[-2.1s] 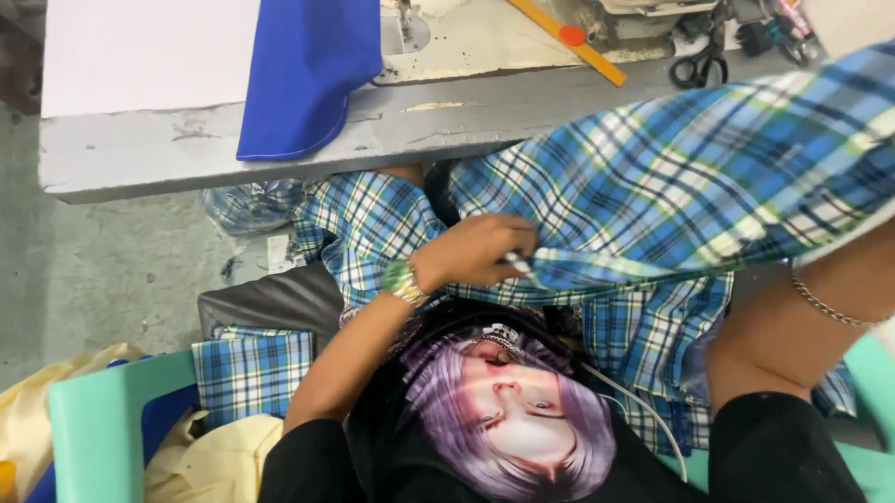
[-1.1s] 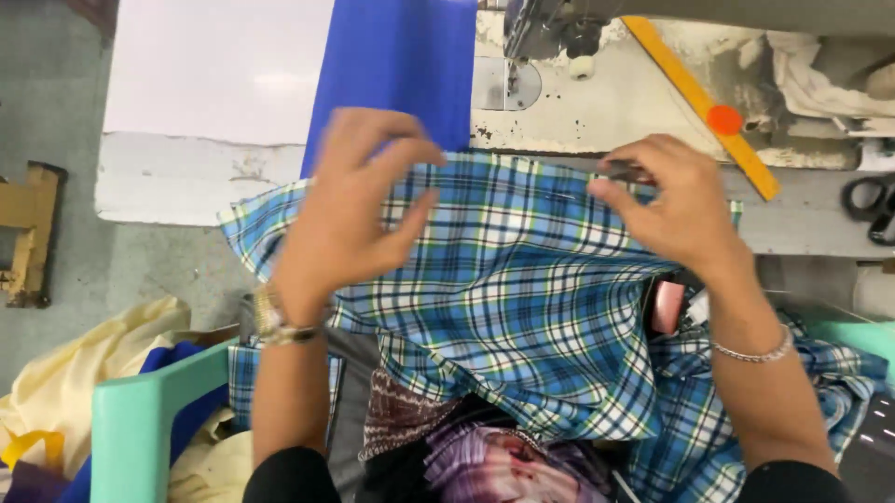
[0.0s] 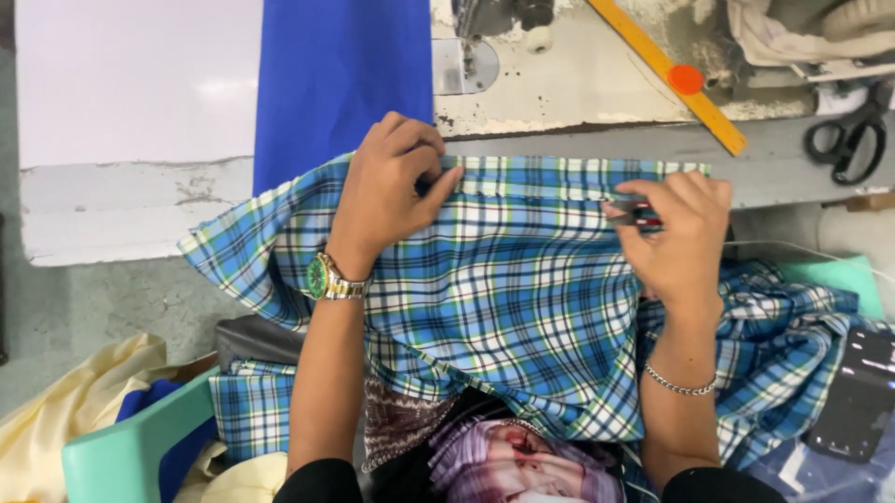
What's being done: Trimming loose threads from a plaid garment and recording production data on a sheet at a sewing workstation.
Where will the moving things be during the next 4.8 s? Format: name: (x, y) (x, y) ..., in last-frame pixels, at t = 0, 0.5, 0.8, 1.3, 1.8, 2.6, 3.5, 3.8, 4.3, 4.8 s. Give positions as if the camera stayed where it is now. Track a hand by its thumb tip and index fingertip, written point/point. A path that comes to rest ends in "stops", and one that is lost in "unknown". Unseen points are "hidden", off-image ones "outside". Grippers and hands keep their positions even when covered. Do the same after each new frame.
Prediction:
blue plaid garment: (496, 279) (512, 286) (495, 294) (481, 294) (491, 306) (525, 310) (503, 313) (507, 312) (502, 296) (503, 297)
red-handled thread snips: (636, 214) (695, 233) (591, 184) (556, 176) (572, 178) (617, 160) (541, 181) (538, 157) (536, 160) (528, 154)
left hand: (459, 168)/(428, 187) (455, 177)/(427, 187) (463, 190)/(433, 194) (372, 210)/(365, 204) (381, 191)/(382, 204) (477, 198)/(481, 187) (483, 199)/(516, 182) (488, 168)/(504, 173) (489, 160)/(508, 163) (494, 158)/(514, 160)
right hand: (605, 206)/(617, 194) (660, 217)/(674, 213) (548, 175)/(557, 170) (514, 172)/(525, 158) (525, 187)/(544, 155) (563, 199)/(586, 148) (516, 194)/(542, 172) (514, 172)/(530, 158) (508, 171)/(528, 161) (508, 162)/(516, 151)

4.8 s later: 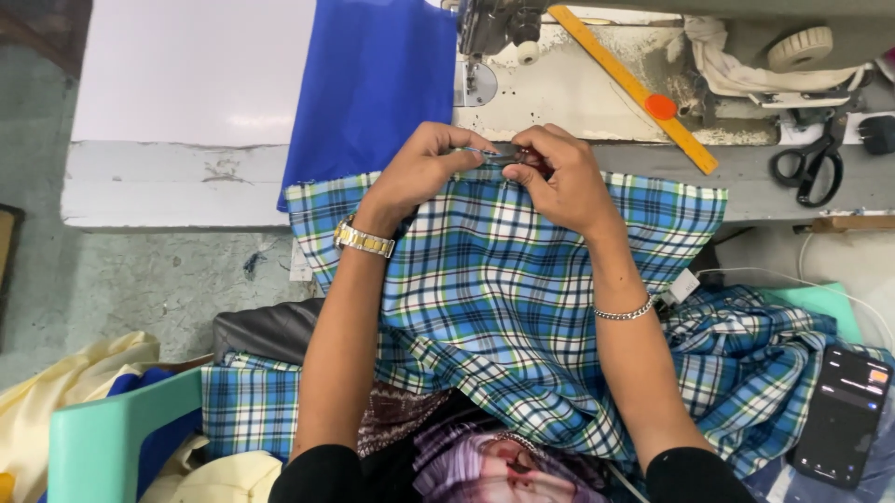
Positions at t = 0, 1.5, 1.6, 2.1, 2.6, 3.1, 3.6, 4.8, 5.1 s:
left hand: (485, 154)/(503, 157) (482, 166)/(496, 159) (482, 165)/(497, 157) (478, 157)/(492, 157) (477, 159)/(498, 158) (477, 155)/(499, 153) (478, 164)/(495, 161) (483, 172)/(493, 162) (485, 177)/(488, 167)

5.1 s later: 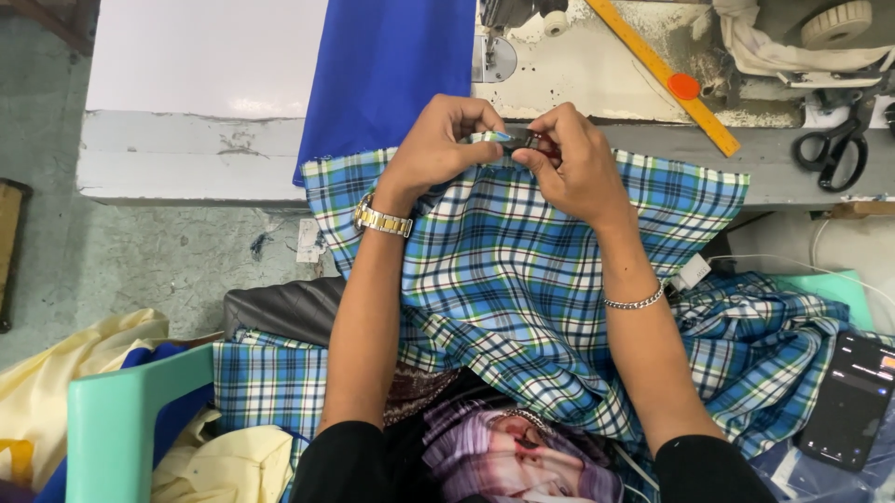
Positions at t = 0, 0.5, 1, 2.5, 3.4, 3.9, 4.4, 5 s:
blue plaid garment: (509, 272) (510, 274) (510, 276) (527, 288) (516, 279) (510, 277) stops
red-handled thread snips: (529, 140) (527, 140) (530, 136) (568, 149) (559, 123) (550, 130) (529, 136) (522, 136)
left hand: (507, 151)/(510, 141) (512, 155)/(511, 141) (512, 154)/(510, 145) (477, 143)/(499, 132) (493, 130)/(487, 145) (503, 141)/(501, 159) (493, 130)/(510, 140) (493, 135)/(509, 142)
right hand: (512, 150)/(535, 133) (516, 149)/(537, 135) (519, 144)/(540, 138) (550, 150)/(563, 155) (541, 134)/(555, 119) (538, 140)/(551, 127) (516, 149)/(534, 133) (512, 150)/(532, 134)

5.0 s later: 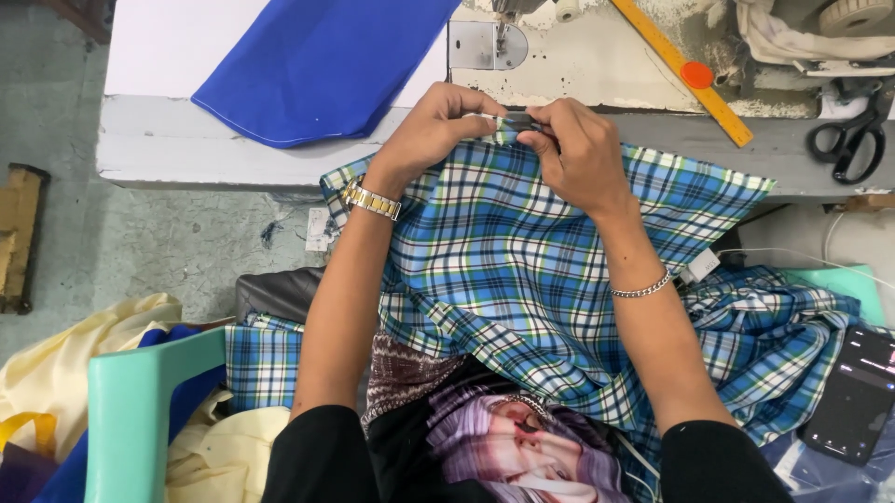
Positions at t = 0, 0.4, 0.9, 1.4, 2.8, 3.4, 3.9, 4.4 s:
left hand: (500, 121)/(516, 129) (501, 123)/(508, 132) (502, 128)/(507, 137) (501, 132)/(507, 137) (503, 134)/(501, 138) (508, 138)/(501, 145) (505, 135)/(502, 143) (509, 148)/(505, 155)

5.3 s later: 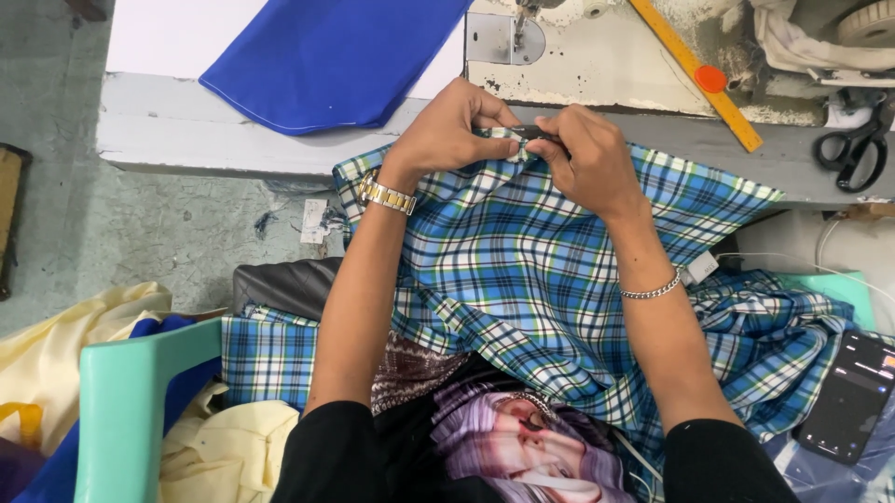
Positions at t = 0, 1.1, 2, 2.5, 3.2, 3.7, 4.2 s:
blue plaid garment: (522, 265) (523, 262) (549, 270) (543, 268) (528, 265) stops
red-handled thread snips: (538, 133) (564, 126) (627, 152) (615, 107) (569, 125) (562, 128) (562, 131)
left hand: (528, 146)/(524, 147) (527, 151)/(531, 144) (496, 128)/(523, 127) (534, 138)/(536, 131) (534, 141)/(552, 127) (533, 144)/(557, 128) (536, 142)/(542, 135)
right hand: (528, 147)/(552, 140) (541, 140)/(551, 113) (599, 156)/(605, 144) (595, 110)/(605, 105) (546, 132)/(567, 120) (546, 134)/(566, 126) (548, 141)/(567, 134)

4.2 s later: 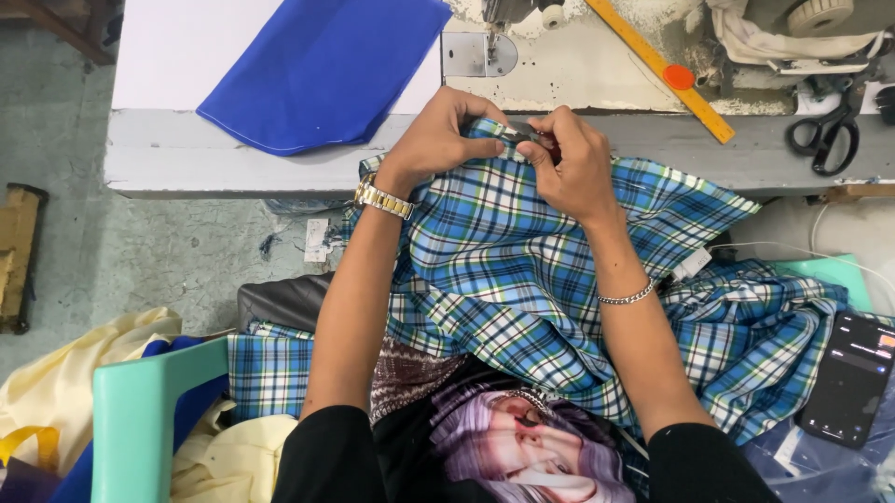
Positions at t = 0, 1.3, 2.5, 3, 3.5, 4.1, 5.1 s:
red-handled thread snips: (534, 136) (527, 133) (523, 136) (524, 137) (523, 127) (515, 134) (513, 137)
left hand: (510, 147)/(515, 141) (508, 142)/(510, 142) (506, 143)/(500, 142) (507, 141)/(505, 140) (470, 139)/(465, 144) (488, 145)/(496, 147) (496, 148)/(500, 149)
right hand: (521, 146)/(540, 139) (519, 147)/(534, 132) (521, 141)/(535, 148) (516, 148)/(531, 140) (514, 140)/(531, 131) (509, 150)/(524, 131) (510, 145)/(528, 144)

